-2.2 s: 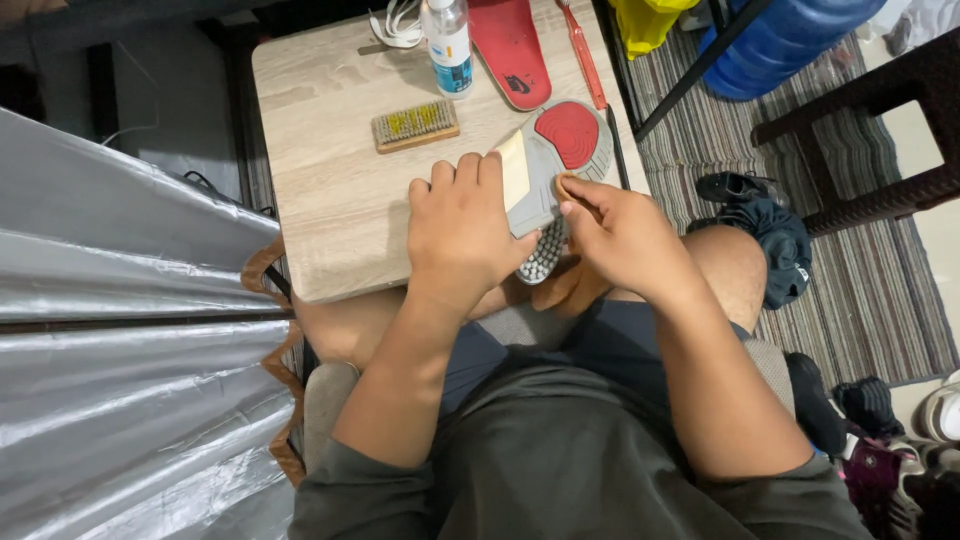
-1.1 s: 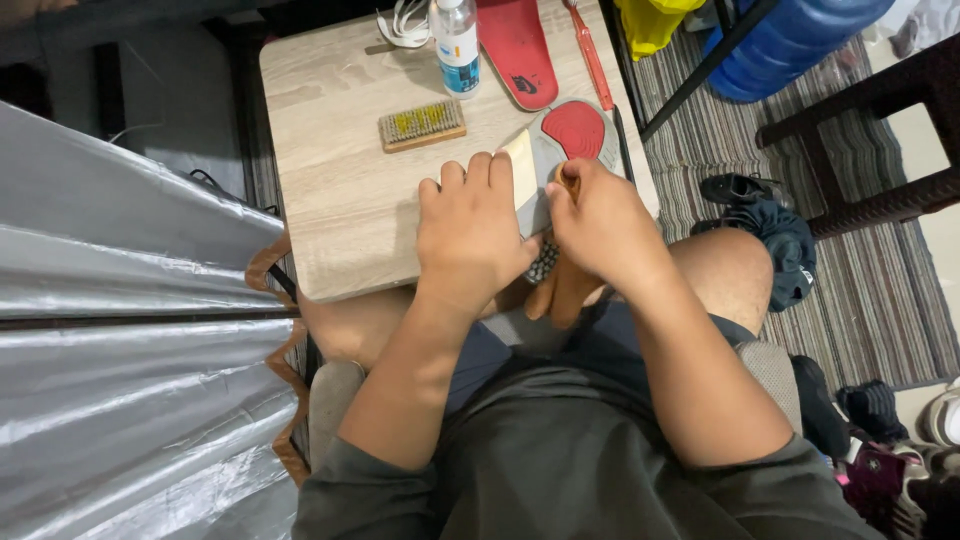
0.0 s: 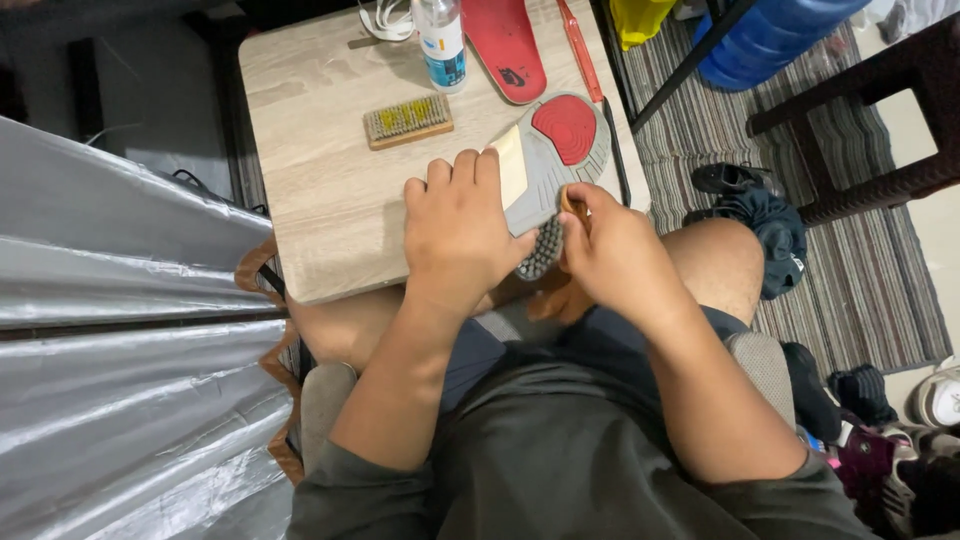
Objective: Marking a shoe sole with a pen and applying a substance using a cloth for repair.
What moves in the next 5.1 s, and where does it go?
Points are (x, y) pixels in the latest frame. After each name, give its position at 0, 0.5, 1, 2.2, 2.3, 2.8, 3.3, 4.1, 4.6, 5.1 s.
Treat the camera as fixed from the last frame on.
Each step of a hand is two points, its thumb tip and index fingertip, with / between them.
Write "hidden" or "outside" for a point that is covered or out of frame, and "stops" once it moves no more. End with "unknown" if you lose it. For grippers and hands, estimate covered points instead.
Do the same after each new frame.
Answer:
orange-brown cloth: (561, 301) (554, 279) (570, 301) (581, 293) (590, 304) (577, 279) (582, 272) (580, 280) (594, 309) (587, 291)
right hand: (566, 217)/(567, 197) (548, 193)/(550, 171) (557, 200)/(551, 172) (585, 223)/(567, 196) (586, 224)/(569, 197) (586, 213)/(563, 190) (570, 188)/(551, 163) (562, 195)/(543, 170) (569, 212)/(554, 185) (566, 202)/(552, 177)

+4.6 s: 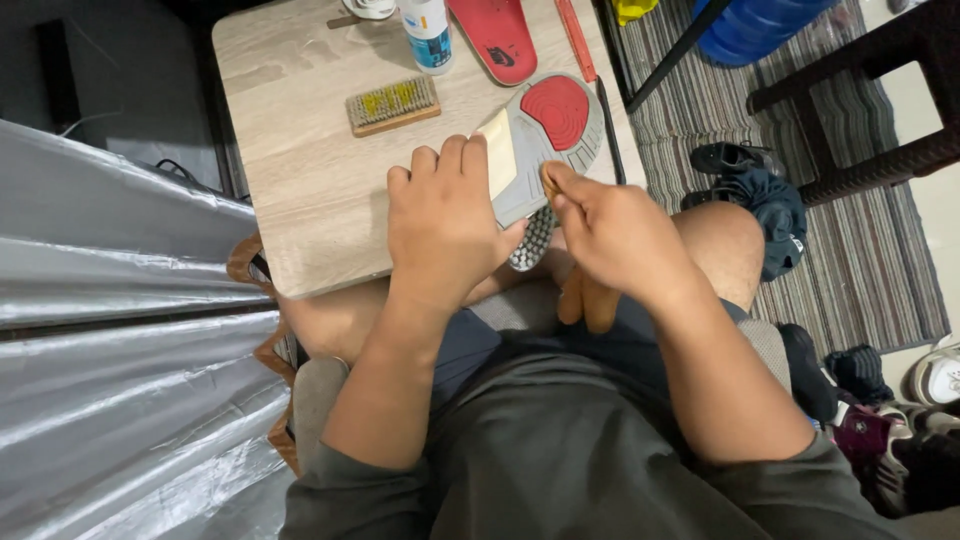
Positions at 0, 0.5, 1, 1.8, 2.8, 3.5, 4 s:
orange-brown cloth: (588, 300) (581, 281) (565, 269) (576, 287) (557, 271) (553, 272) (549, 285)
right hand: (561, 200)/(546, 171) (557, 189)/(543, 163) (555, 188)/(537, 155) (568, 205)/(555, 180) (571, 206)/(560, 185) (530, 166)/(515, 149) (536, 185)/(543, 173)

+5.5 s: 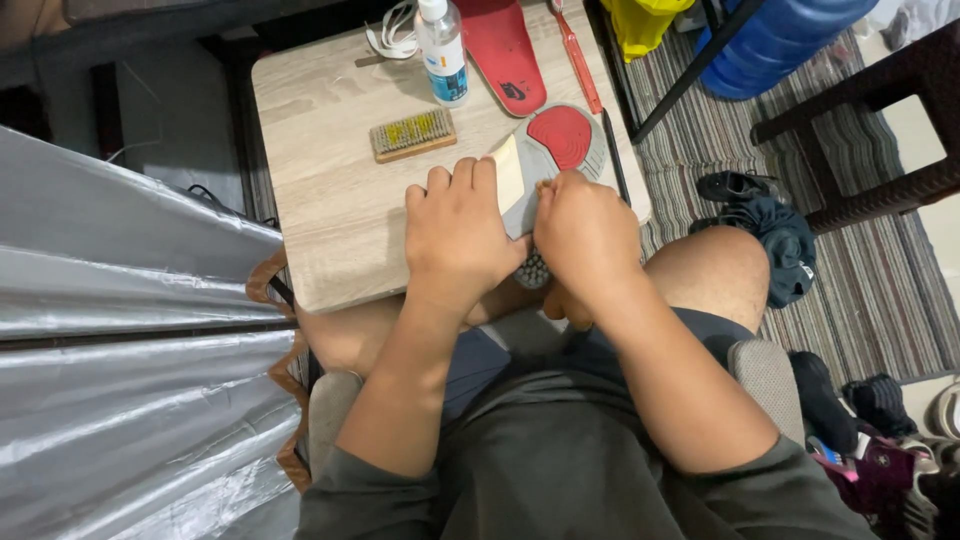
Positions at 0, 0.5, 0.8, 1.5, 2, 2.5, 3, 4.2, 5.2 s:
orange-brown cloth: (566, 306) (561, 289) (555, 293) (555, 294) (572, 324) (590, 286) (596, 270) (580, 273) (585, 278)
right hand: (547, 195)/(558, 204) (540, 196)/(542, 180) (545, 195)/(540, 176) (540, 202)/(538, 178) (562, 240)/(554, 206) (568, 198)/(562, 193) (555, 183)/(567, 179) (559, 193)/(575, 198) (561, 193)/(575, 199)

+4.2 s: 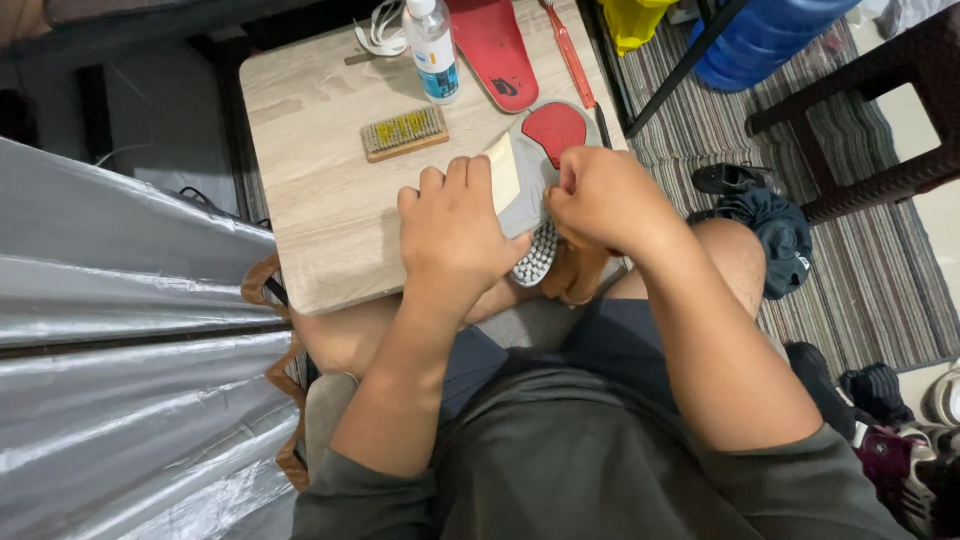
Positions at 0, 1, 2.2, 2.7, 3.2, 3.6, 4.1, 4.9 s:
right hand: (553, 192)/(569, 196) (556, 192)/(569, 197) (550, 176)/(564, 181) (556, 174)/(572, 179) (556, 202)/(574, 212) (534, 168)/(556, 177) (546, 193)/(564, 199) (542, 183)/(561, 189)

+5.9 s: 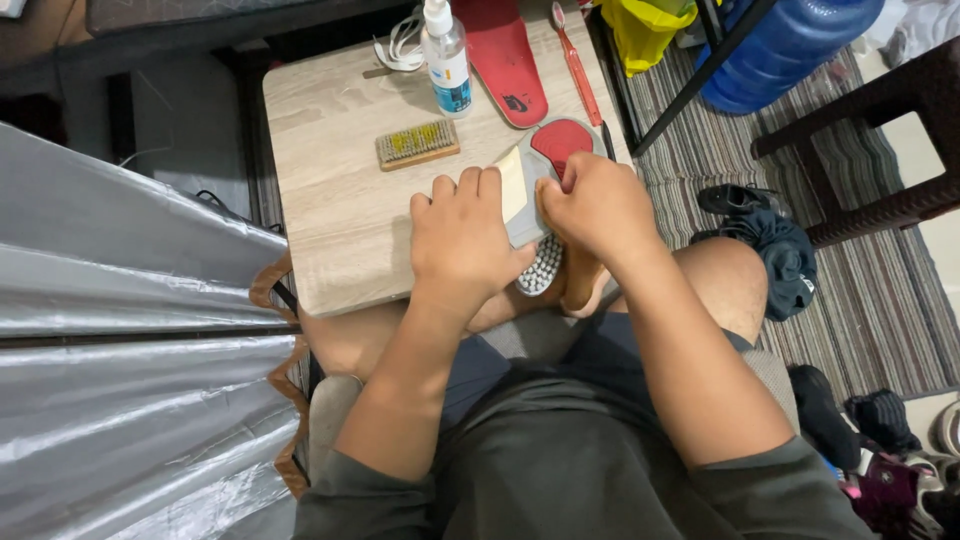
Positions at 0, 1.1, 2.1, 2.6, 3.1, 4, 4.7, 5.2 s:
right hand: (544, 183)/(565, 195) (562, 214)/(586, 229) (561, 197)/(584, 217) (555, 194)/(578, 211) (554, 186)/(571, 202) (547, 180)/(569, 195) (551, 182)/(571, 199) (551, 199)/(575, 216)

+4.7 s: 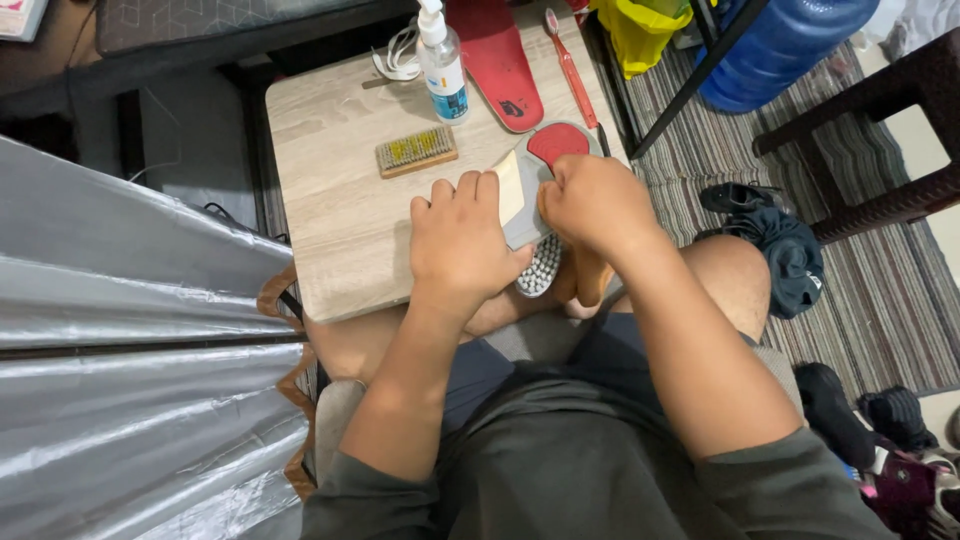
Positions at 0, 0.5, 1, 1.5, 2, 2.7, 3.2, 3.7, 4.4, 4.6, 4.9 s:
right hand: (547, 184)/(568, 199) (547, 201)/(572, 217) (542, 189)/(558, 205) (549, 214)/(567, 229) (545, 194)/(561, 208) (547, 199)/(561, 217) (554, 211)/(571, 227) (544, 194)/(569, 211) (541, 186)/(564, 205) (545, 207)/(570, 223) (542, 187)/(562, 203)

